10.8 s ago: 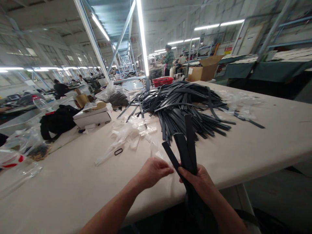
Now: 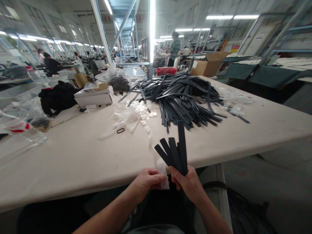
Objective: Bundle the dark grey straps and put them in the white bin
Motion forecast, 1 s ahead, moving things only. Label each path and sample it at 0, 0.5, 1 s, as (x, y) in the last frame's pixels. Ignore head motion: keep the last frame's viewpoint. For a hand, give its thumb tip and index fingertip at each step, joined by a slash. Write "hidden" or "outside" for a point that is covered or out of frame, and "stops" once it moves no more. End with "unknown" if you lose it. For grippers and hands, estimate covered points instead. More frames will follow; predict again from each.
bunch of dark grey straps: (176, 161) (195, 188) (190, 184)
single dark grey strap: (163, 155) (176, 181) (174, 177)
clear plastic sleeve: (157, 159) (149, 150) (151, 151)
left hand: (167, 176)/(167, 180) (164, 155)/(161, 159) (166, 157)/(165, 162)
right hand: (170, 168)/(175, 180) (185, 195)/(190, 212) (184, 191)/(188, 206)

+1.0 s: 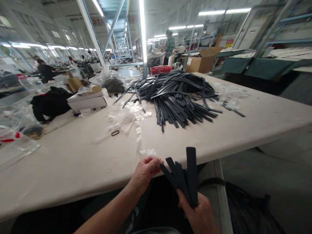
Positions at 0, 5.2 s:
single dark grey strap: (169, 177) (168, 167)
clear plastic sleeve: (145, 152) (164, 171)
left hand: (159, 157)/(159, 162) (173, 158)/(178, 159)

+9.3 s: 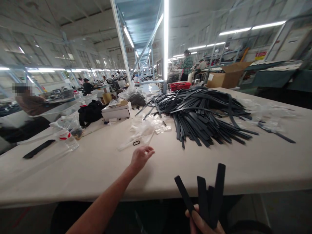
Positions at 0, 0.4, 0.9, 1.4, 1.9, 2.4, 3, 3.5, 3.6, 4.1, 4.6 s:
bunch of dark grey straps: hidden hidden (185, 174) (175, 161) (183, 160) (180, 159) (182, 157) (184, 156) (186, 155) (209, 203) (205, 203)
clear plastic sleeve: (151, 138) (150, 133) (158, 156) (160, 173) (167, 157) (163, 164) (167, 171) (169, 175) (171, 173) (159, 151) (161, 153)
left hand: (153, 153)/(154, 152) (149, 141)/(149, 143) (165, 176)/(165, 180) (160, 200)/(160, 205) (137, 187)/(132, 170) (152, 176)/(149, 185) (169, 184)/(169, 183) (171, 202)/(170, 210) (171, 197)/(170, 205) (168, 159)/(168, 164) (174, 162)/(174, 167)

